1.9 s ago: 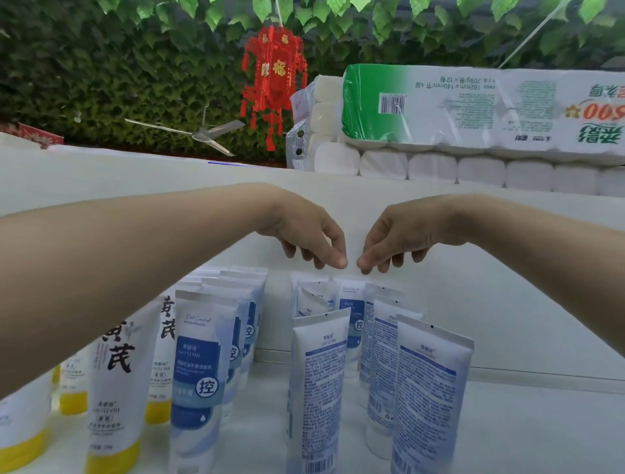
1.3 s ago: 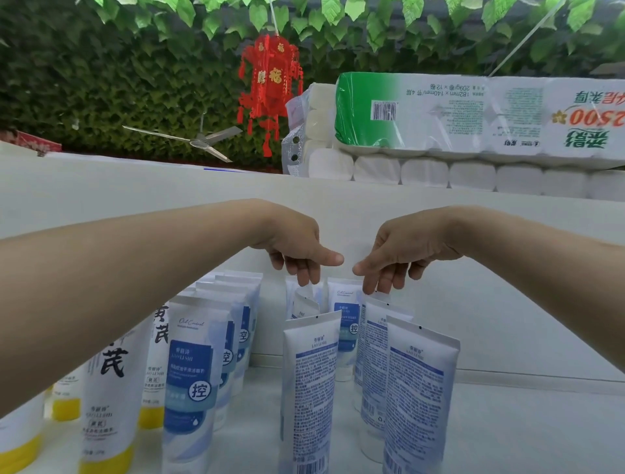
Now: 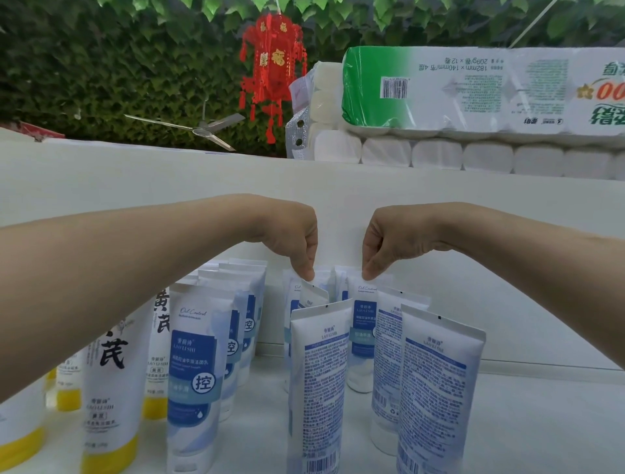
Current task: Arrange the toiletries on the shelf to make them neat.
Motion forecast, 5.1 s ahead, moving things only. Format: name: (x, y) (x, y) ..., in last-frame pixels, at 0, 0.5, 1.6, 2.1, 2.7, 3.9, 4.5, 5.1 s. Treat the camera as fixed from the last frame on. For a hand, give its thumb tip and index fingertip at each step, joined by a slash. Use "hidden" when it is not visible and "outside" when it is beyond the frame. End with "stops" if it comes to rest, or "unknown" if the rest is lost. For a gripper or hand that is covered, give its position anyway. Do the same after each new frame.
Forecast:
white and blue cleanser tube: (312, 297) (312, 297) (312, 297) (312, 297) (308, 291) (292, 345) (289, 348) (294, 359)
white and blue cleanser tube: (388, 369) (388, 369) (388, 369) (388, 369) (379, 370) (378, 368) (379, 373) (367, 386)
white and blue cleanser tube: (295, 303) (326, 288) (296, 293) hidden hidden hidden hidden hidden
white and blue cleanser tube: (362, 330) (361, 333) (357, 342) (357, 342) (357, 342) (357, 342) (357, 342) hidden
left hand: (314, 275)/(307, 273) (319, 277)/(312, 272) (331, 260)/(321, 257) (344, 265)/(317, 288) (349, 275)/(318, 277) (322, 289)/(316, 285) (319, 290)/(313, 284) (330, 249)/(337, 235)
right hand: (363, 279)/(367, 276) (361, 282)/(364, 277) (358, 264)/(359, 261) (375, 272)/(386, 295) (391, 298)/(373, 296) (386, 297)/(389, 292) (382, 299)/(386, 297) (387, 249)/(368, 233)

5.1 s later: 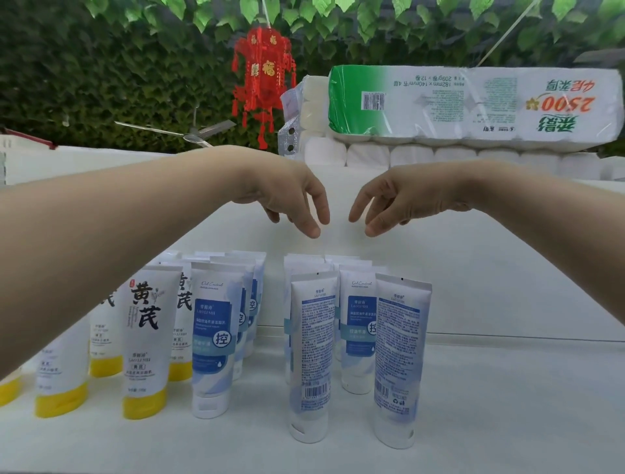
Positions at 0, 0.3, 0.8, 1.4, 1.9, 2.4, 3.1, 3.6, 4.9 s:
white and blue cleanser tube: (313, 355) (313, 355) (313, 355) (318, 350) (307, 349) (295, 346) (295, 341) stops
white and blue cleanser tube: (399, 359) (399, 359) (399, 359) (395, 355) (387, 353) (371, 348) stops
left hand: (320, 235)/(325, 224) (320, 237)/(326, 229) (341, 257)/(342, 269) (312, 271)/(329, 274) (313, 278)/(299, 275) (302, 276)/(290, 274) (301, 277)/(287, 271) (301, 277)/(287, 272) (310, 271)/(294, 269)
right hand: (366, 234)/(351, 223) (358, 231)/(346, 226) (372, 255)/(379, 271) (417, 270)/(389, 290) (376, 288)/(381, 283) (359, 283)/(367, 278) (356, 284)/(364, 279) (362, 282)/(368, 277) (354, 266)/(360, 263)

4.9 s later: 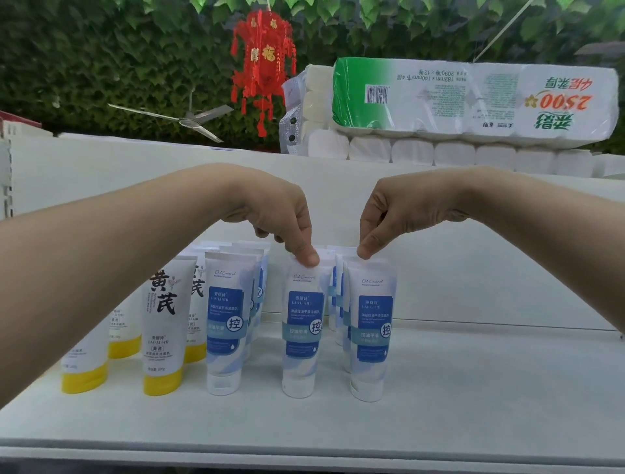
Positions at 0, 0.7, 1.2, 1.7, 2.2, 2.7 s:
left hand: (317, 262)/(301, 260) (315, 256)/(313, 254) (313, 255)/(308, 252) (311, 256)/(308, 251) (308, 254)/(306, 253) (313, 238)/(309, 225)
right hand: (358, 258)/(363, 255) (360, 262)/(362, 260) (354, 260)/(357, 260) (356, 261)/(357, 259) (357, 260)/(356, 258) (368, 236)/(365, 222)

